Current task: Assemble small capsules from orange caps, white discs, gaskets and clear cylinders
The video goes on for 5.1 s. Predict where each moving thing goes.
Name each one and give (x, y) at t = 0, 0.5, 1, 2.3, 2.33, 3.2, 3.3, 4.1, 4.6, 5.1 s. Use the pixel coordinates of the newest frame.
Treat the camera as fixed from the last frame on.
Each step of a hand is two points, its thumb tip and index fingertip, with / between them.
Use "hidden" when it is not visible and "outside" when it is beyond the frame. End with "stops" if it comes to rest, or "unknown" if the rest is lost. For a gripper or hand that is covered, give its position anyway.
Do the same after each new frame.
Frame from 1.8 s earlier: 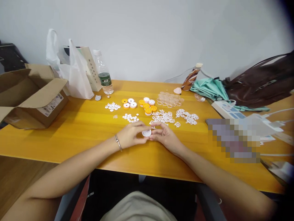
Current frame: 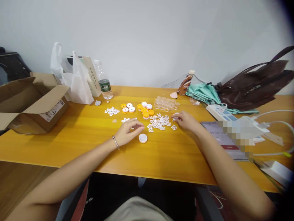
white patterned gasket: (174, 118) (164, 116) (144, 126) (145, 123) (145, 123) (146, 128) (146, 129) (143, 121) (146, 126) (145, 126)
white patterned gasket: hidden hidden hidden (153, 119) (153, 119) (149, 128) (149, 128) hidden hidden (155, 119)
right hand: (176, 118)/(171, 117) (163, 117)/(163, 117) (144, 123)/(146, 121) (154, 121)/(153, 116) (154, 122)/(153, 116) (147, 131)/(149, 126) (147, 132)/(149, 127) (149, 125)/(145, 123) (150, 129)/(148, 130) (155, 122)/(156, 117)

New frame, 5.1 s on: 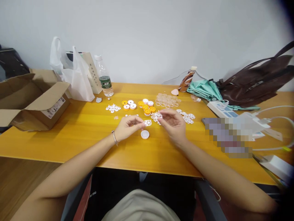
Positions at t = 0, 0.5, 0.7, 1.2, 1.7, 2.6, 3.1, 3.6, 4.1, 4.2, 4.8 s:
white patterned gasket: (147, 123) (147, 124) (147, 124) (146, 124) (147, 126) (147, 129) (146, 131) (145, 134) (145, 134) (145, 134) (147, 133)
white patterned gasket: (157, 115) (149, 124) (148, 124) (148, 124) (148, 126) (148, 129) (147, 131) stops
left hand: (146, 125)/(144, 126) (146, 126)/(144, 126) (146, 125)/(144, 126) (146, 127)/(144, 126) (146, 129)/(145, 128) (147, 142)/(144, 134) (148, 142)/(144, 133) (149, 141)/(145, 134) (150, 142)/(145, 134) (150, 142)/(145, 134) (149, 142)/(147, 134)
right hand: (158, 118)/(159, 113) (151, 128)/(148, 122) (150, 128)/(147, 123) (150, 127)/(149, 123) (149, 129)/(151, 129) (148, 130)/(145, 127) (146, 133)/(143, 131) (147, 134)/(143, 135) (146, 135)/(145, 137) (146, 135)/(145, 136) (153, 125)/(151, 124)

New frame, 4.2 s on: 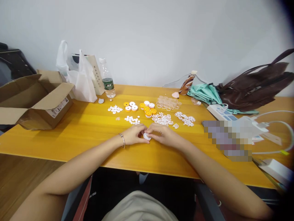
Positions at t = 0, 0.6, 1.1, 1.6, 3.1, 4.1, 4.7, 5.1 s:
round white and orange capsule base: (147, 137) (148, 136) (146, 130) (148, 127) (157, 122) (150, 125) stops
white patterned gasket: (147, 135) (148, 134) (146, 126) (148, 125) (156, 118) (150, 122) stops
white patterned gasket: (147, 135) (149, 134) (147, 126) (148, 125) (157, 118) (150, 122) stops
clear plastic cylinder: hidden hidden hidden hidden (155, 100) (148, 119) (148, 120) (149, 122)
left hand: (151, 143)/(146, 135) (150, 143)/(148, 135) (150, 136)/(145, 130) (152, 134)/(144, 125) (154, 98)/(153, 95) (148, 121)/(151, 114) (149, 122)/(149, 117) (151, 124)/(147, 119)
right hand: (148, 136)/(146, 137) (154, 126)/(152, 126) (155, 123)/(153, 123) (149, 130)/(146, 123) (158, 124)/(156, 117) (149, 130)/(148, 122) (148, 130)/(149, 124) (148, 130)/(151, 124)

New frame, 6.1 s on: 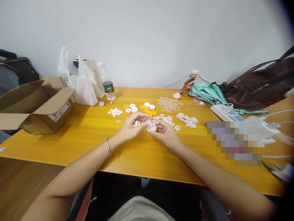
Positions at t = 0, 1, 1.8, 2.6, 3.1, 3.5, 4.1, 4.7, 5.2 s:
left hand: (148, 124)/(148, 118) (147, 124)/(153, 119) (149, 128)/(150, 115) (148, 127)/(150, 112) (148, 129)/(150, 114) (147, 126)/(150, 113) (148, 126)/(150, 112) (148, 126)/(150, 116) (148, 126)/(149, 118)

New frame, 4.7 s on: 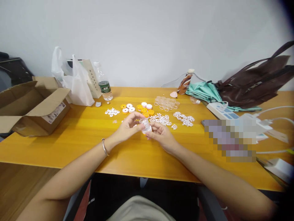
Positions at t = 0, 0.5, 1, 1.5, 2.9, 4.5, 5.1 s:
round white and orange capsule base: (147, 130) (146, 130) (146, 132) (146, 133) (146, 136) (146, 127) (178, 100)
white patterned gasket: (146, 126) (145, 126) (145, 128) (147, 127) (147, 128) (147, 124) (183, 99)
white patterned gasket: (147, 126) (146, 126) (145, 128) (147, 127) (147, 128) (147, 124) (183, 99)
clear plastic cylinder: (145, 124) (144, 124) (144, 126) (146, 126) (145, 128) (146, 123) (184, 99)
left hand: (144, 126)/(146, 116) (144, 126)/(145, 117) (146, 129)/(149, 123) (145, 134)/(151, 127) (145, 135)/(149, 135) (147, 129)/(153, 122) (148, 142)/(155, 131)
right hand: (145, 133)/(145, 128) (145, 133)/(145, 127) (145, 135)/(144, 134) (148, 134)/(144, 131) (151, 136)/(143, 136) (147, 128)/(143, 122) (176, 100)/(177, 100)

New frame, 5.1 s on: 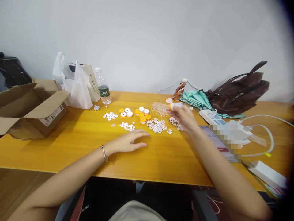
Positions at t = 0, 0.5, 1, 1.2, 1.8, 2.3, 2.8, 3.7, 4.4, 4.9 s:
round white and orange capsule base: (173, 107) (195, 111) (193, 113) stops
clear plastic cylinder: (178, 106) (197, 110) (196, 111) stops
small white disc: hidden hidden hidden hidden hidden (106, 115) (106, 114) (143, 144) stops
left hand: (146, 145)/(152, 135) (133, 159)/(141, 140) unknown
right hand: (172, 107)/(172, 107) (191, 112)/(197, 113) (186, 110)/(193, 105) (162, 142)/(159, 130) (154, 161)/(149, 145) stops

